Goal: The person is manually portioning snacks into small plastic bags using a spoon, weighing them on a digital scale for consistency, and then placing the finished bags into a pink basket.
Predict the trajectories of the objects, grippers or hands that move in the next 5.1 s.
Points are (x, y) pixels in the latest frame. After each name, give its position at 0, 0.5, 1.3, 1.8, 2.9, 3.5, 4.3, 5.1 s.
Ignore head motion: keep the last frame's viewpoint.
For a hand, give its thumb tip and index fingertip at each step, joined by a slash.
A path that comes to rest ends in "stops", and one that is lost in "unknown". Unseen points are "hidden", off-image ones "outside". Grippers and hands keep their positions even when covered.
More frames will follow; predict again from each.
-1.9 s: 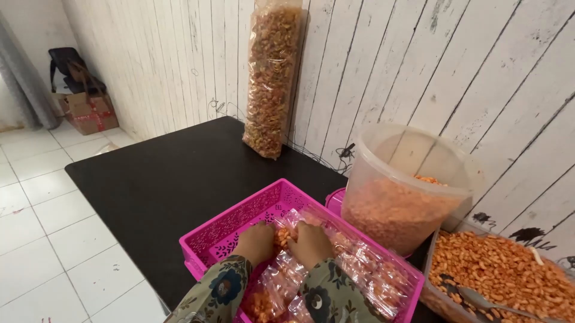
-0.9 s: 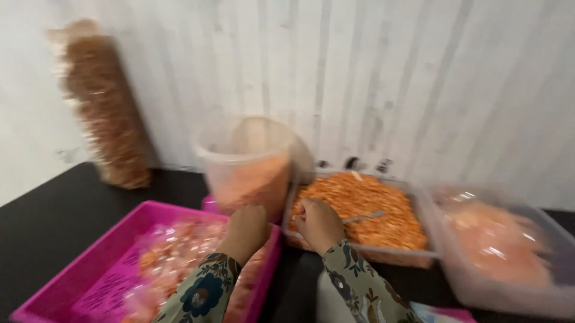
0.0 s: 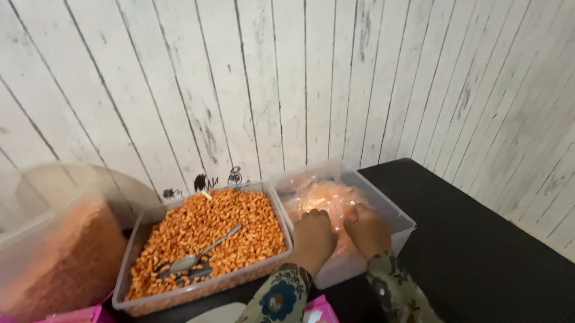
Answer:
small clear zip bag: hidden (325, 212) (200, 227) (196, 233) (202, 232) (192, 232) (192, 243) (191, 251)
left hand: (335, 233)/(322, 222) (327, 229)/(311, 214) (179, 239)/(177, 238) (170, 253)/(170, 245) (185, 250)/(185, 254) (188, 247)/(185, 250) (202, 262)/(184, 223) (196, 260)/(190, 236)
right hand: (349, 219)/(354, 215) (339, 211)/(335, 205) (222, 232)/(216, 231) (219, 234)/(215, 233) (198, 253)/(210, 254) (198, 254)/(207, 258) (201, 250)/(192, 252) (196, 250)/(194, 255)

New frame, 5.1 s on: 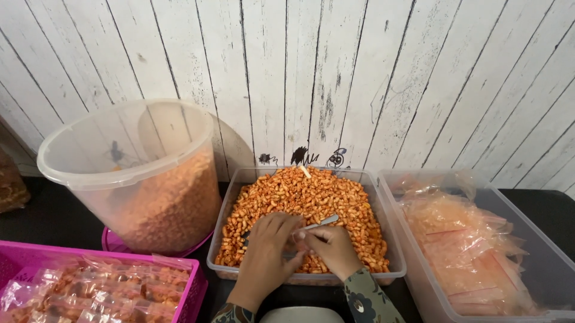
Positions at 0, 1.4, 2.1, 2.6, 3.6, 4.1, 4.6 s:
small clear zip bag: (296, 236) (258, 218) (256, 218) (257, 215) (279, 229) (262, 220) (260, 220)
metal spoon: (310, 227) (304, 239) (302, 228) (313, 240) (312, 215) (320, 206) (326, 217)
left hand: (304, 250)/(303, 222) (268, 224)/(253, 203) (266, 222)/(250, 201) (267, 223)/(248, 197) (282, 240)/(277, 214) (269, 224)/(258, 202) (268, 222)/(251, 198)
right hand: (299, 235)/(295, 239) (324, 234)/(330, 222) (323, 222)/(319, 222) (341, 220)/(331, 227) (339, 202)/(329, 205) (359, 198)/(346, 199) (355, 205)/(347, 207)

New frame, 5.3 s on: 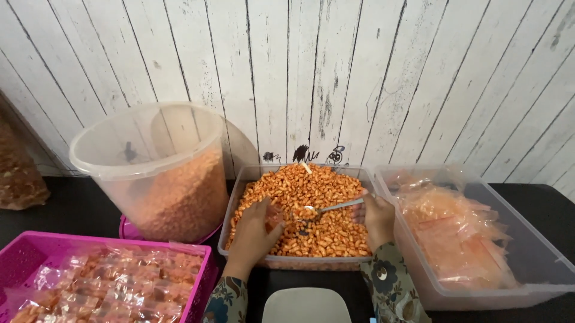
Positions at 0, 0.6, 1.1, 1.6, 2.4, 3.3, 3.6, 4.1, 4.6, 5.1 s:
small clear zip bag: (274, 218) (284, 217) (277, 223) (269, 214) (263, 214) (270, 219) (269, 216) (256, 203) (291, 232) (311, 285)
metal spoon: (331, 207) (310, 202) (297, 206) (312, 195) (322, 216) (285, 210) (320, 199) (322, 222) (323, 256) (323, 256)
left hand: (284, 227)/(268, 198) (287, 233)/(275, 202) (284, 227)/(273, 199) (283, 221)/(265, 196) (283, 212)/(257, 195) (284, 224)/(265, 199) (284, 224)/(263, 196) (280, 203)/(258, 189) (282, 192)/(278, 192) (309, 268)/(301, 245)
right hand: (365, 190)/(357, 198) (334, 180)/(328, 187) (319, 189)/(313, 188) (350, 181)/(340, 182) (354, 197)/(346, 204) (307, 194)/(299, 197) (364, 184)/(353, 189) (355, 207)/(358, 209) (299, 244)/(301, 213) (304, 276)/(305, 257)

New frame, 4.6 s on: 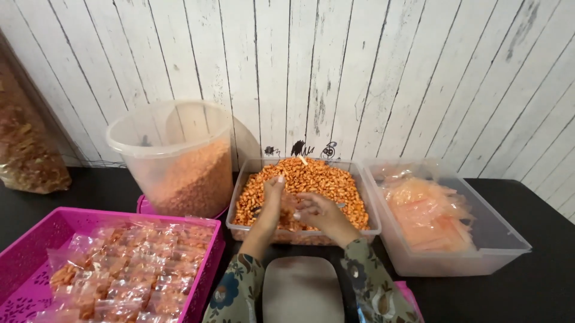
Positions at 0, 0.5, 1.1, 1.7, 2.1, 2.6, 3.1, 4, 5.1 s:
small clear zip bag: (288, 210) (305, 252) (306, 285) (307, 285) (307, 285) (307, 285) (307, 285) (306, 284) (262, 232)
left hand: (281, 176)/(277, 179) (304, 238)/(296, 220) (293, 266)/(294, 254) (240, 254)/(240, 250) (243, 255)/(243, 251) (247, 255)/(248, 252) (250, 257)/(251, 255) (281, 266)/(275, 257) (259, 212)/(259, 209)
right hand: (296, 217)/(297, 194) (299, 242)/(300, 228) (311, 271)/(310, 255) (331, 257)/(334, 253) (331, 260)/(332, 257) (331, 261)/(332, 257) (332, 262)/(331, 257) (314, 254)/(315, 261) (267, 214)/(265, 210)

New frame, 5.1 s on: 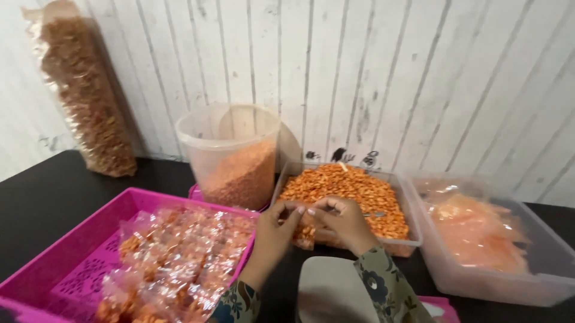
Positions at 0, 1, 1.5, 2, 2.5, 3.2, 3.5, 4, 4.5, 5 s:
small clear zip bag: (304, 229) (108, 234) (133, 243) (152, 233) hidden hidden hidden hidden hidden hidden
small clear zip bag: hidden hidden hidden hidden hidden hidden hidden (481, 238) (447, 217) (350, 201)
left hand: (302, 210)/(302, 207) (91, 221)/(100, 215) (127, 249)/(123, 248) (142, 215)/(142, 204) (297, 210)/(301, 202) (455, 242)/(457, 233) (455, 242)/(459, 226) (460, 242)/(460, 216) (430, 219)/(429, 198) (334, 200)/(331, 193)
right hand: (310, 212)/(308, 208) (124, 231)/(123, 231) (137, 248)/(141, 251) (184, 217)/(183, 218) (324, 212)/(319, 211) (479, 252)/(491, 251) (475, 250)/(479, 248) (504, 246)/(502, 243) (465, 226)/(465, 223) (365, 211)/(365, 208)

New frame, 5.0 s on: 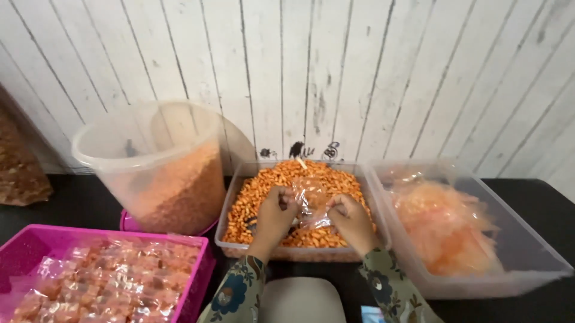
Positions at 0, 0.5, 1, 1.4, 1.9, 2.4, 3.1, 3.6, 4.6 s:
small clear zip bag: (312, 201) (290, 195) (282, 191) (283, 191) (281, 195) (283, 196) (299, 210) (277, 199) (261, 196)
left hand: (294, 202)/(291, 194) (286, 210)/(285, 204) (281, 205)/(279, 202) (294, 210)/(288, 204) (282, 210)/(277, 206) (286, 211)/(281, 213) (307, 223)/(299, 192) (288, 201)/(286, 198) (275, 200)/(255, 181)
right hand: (329, 211)/(329, 207) (307, 194)/(303, 194) (296, 201)/(293, 203) (296, 205)/(295, 210) (295, 204)/(296, 212) (296, 203)/(288, 198) (297, 205)/(292, 208) (320, 210)/(324, 213) (328, 219)/(334, 211)

